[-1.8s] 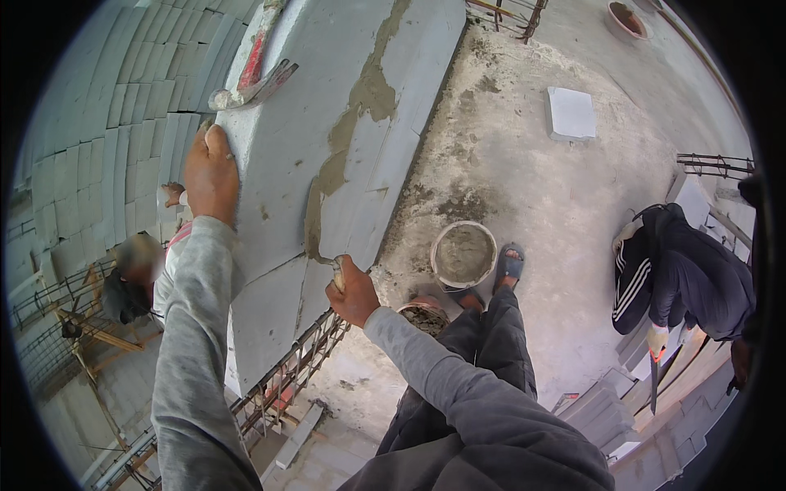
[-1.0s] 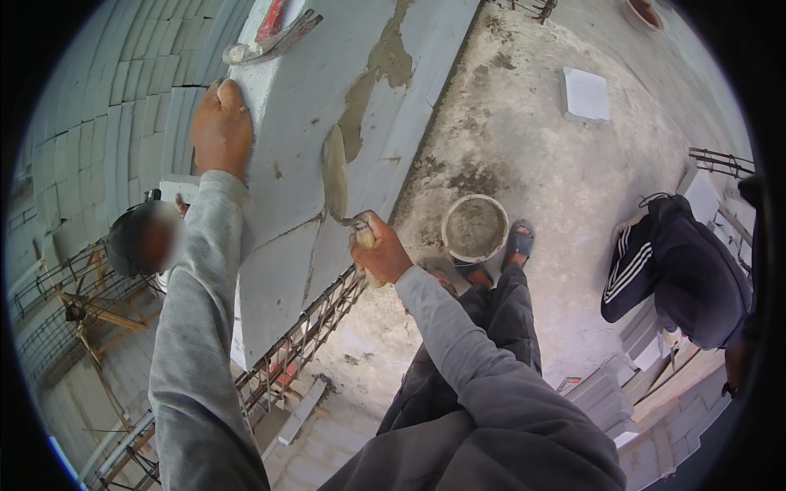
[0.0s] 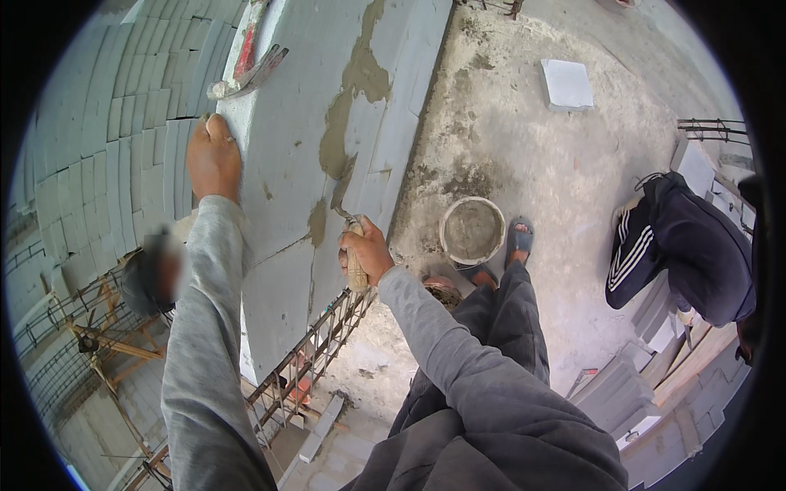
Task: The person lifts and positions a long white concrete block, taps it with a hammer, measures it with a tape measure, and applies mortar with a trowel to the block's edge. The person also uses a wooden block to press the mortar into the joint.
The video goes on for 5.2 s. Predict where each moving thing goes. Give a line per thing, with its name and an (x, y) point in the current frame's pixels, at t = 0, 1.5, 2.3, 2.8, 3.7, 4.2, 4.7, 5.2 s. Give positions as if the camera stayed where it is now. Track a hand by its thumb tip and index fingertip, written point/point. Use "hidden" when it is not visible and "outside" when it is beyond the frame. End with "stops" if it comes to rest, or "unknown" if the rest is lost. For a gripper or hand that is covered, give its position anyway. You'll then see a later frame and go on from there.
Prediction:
mortar trowel with wooden handle: (348, 221) (363, 169) (374, 171) (484, 251) (480, 233) stops
left hand: (211, 118)/(219, 126) (217, 127)/(207, 122) (219, 127)/(210, 123) (215, 120)/(203, 121) (489, 447)/(493, 447) (515, 441)/(519, 436) (568, 412)/(574, 403) (558, 417)/(563, 406)
right hand: (338, 246)/(343, 233) (361, 179)/(375, 164) (367, 186)/(384, 174) (474, 270)/(482, 272) (576, 203)/(580, 207) (467, 318)/(471, 306) (423, 372)/(420, 364) (412, 403)/(414, 395)

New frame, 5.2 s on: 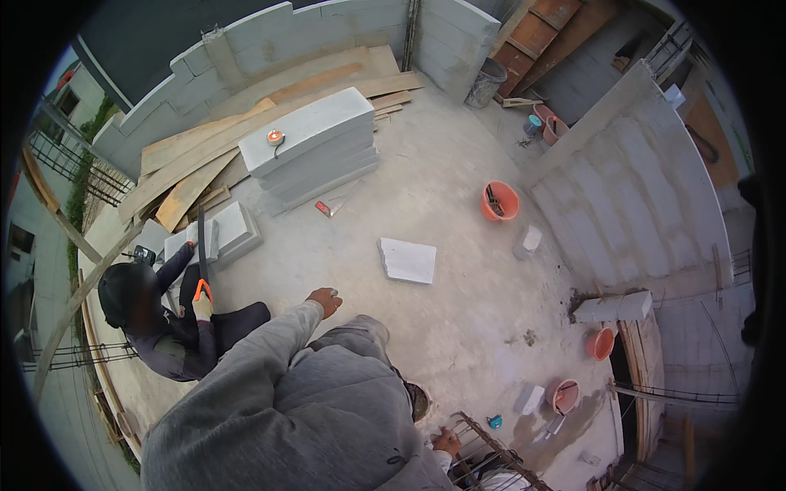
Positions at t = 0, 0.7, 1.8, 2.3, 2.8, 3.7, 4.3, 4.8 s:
left hand: (337, 302)/(332, 296) (354, 282)/(349, 279) (460, 256)/(467, 254) (462, 294)/(466, 287) (466, 257)/(463, 255) (493, 363)/(494, 361) (464, 400)/(466, 399) (382, 402)/(379, 406)
right hand: (444, 428)/(439, 429) (413, 441)/(411, 443) (354, 396)/(353, 391) (361, 429)/(359, 425) (454, 401)/(455, 396) (330, 352)/(336, 356) (382, 258)/(381, 267) (392, 235)/(391, 237)

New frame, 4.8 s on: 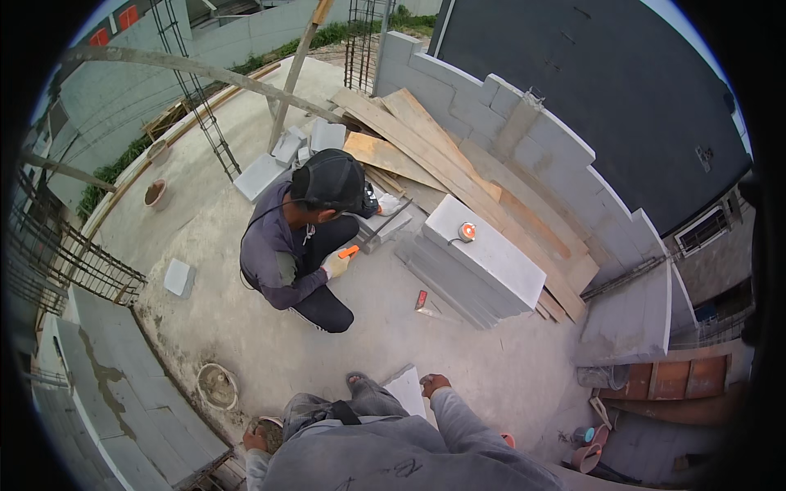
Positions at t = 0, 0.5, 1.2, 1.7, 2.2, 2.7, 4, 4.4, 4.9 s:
left hand: (260, 428)/(256, 425) (211, 415)/(211, 419) (159, 257)/(161, 255) (155, 211)/(161, 208) (228, 146)/(234, 143) (313, 122)/(316, 122) (358, 140)/(362, 139) (358, 138)/(362, 137) (341, 120)/(339, 115)
right hand: (420, 387)/(417, 385) (341, 360)/(340, 361) (215, 272)/(223, 275) (223, 209)/(230, 212) (263, 190)/(269, 196) (314, 164)/(322, 169) (320, 172)/(324, 177) stops

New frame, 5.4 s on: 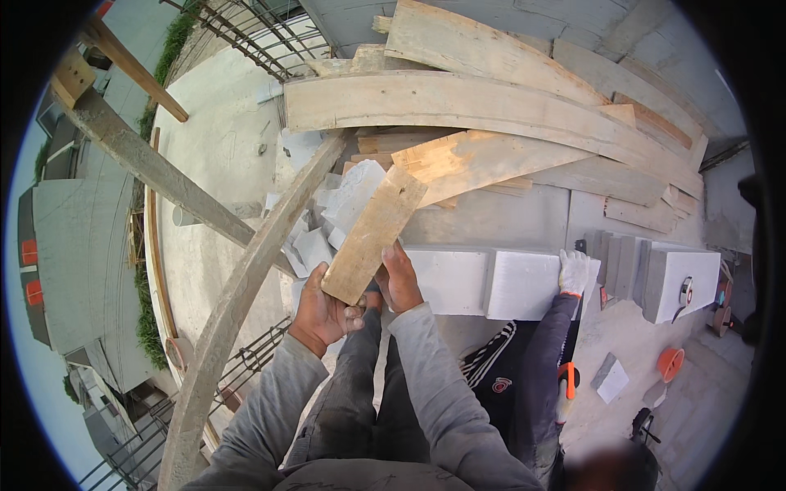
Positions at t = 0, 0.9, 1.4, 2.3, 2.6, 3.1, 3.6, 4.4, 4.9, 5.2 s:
short wooden block: (375, 233) outside outside outside outside outside outside outside outside outside
left hand: (322, 261)/(361, 271) outside outside outside outside outside stops
right hand: (390, 250)/(377, 228) outside/(312, 488) outside outside outside outside outside outside outside outside

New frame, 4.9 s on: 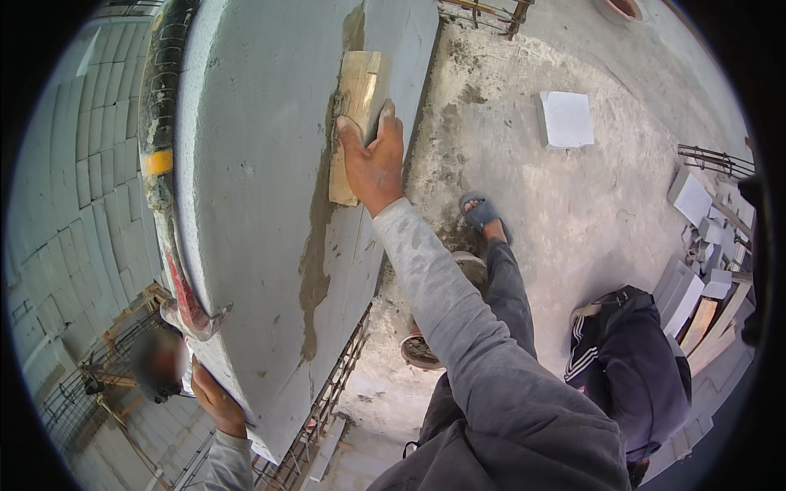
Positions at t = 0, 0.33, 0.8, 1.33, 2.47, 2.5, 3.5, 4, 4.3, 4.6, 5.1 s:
short wooden block: (359, 125) (325, 241) (371, 202) (354, 236) (344, 309) (343, 313) (331, 226) (342, 236) (323, 368) (329, 236) (326, 345)
left hand: (196, 368)/(199, 349) (192, 372)/(196, 350) (190, 374)/(199, 353) (194, 376)/(198, 358) (197, 361)/(202, 342) (197, 361)/(202, 342) (198, 349)/(207, 337) (192, 349)/(203, 336) (196, 351)/(208, 340) (200, 351)/(208, 336) (196, 350)/(204, 331)
right hand: (342, 137)/(377, 119) (314, 245)/(357, 209) (362, 204)/(374, 204) (356, 219)/(368, 207) (336, 305)/(354, 283) (336, 311)/(354, 292) (316, 239)/(350, 205) (333, 245)/(348, 227) (313, 368)/(333, 346) (312, 241)/(343, 209) (318, 343)/(332, 326)

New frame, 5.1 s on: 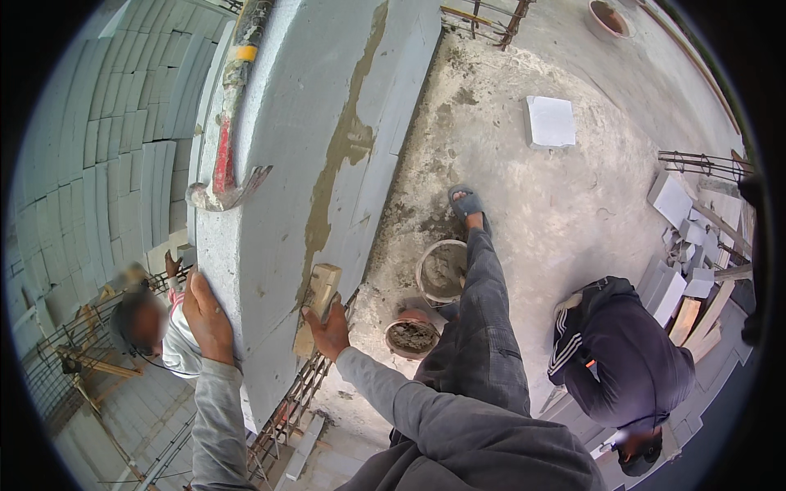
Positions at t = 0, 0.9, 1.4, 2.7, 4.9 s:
short wooden block: (317, 308) (395, 30) (372, 111) (315, 348) (547, 180)
left hand: (194, 274)/(203, 264) (202, 288)/(216, 277) (203, 287)/(209, 275) (197, 260)/(198, 246) (168, 295)/(166, 290)
right hand: (309, 304)/(324, 290) (386, 12)/(402, 17) (362, 96)/(383, 87) (303, 352)/(319, 328) (485, 299)/(480, 289)

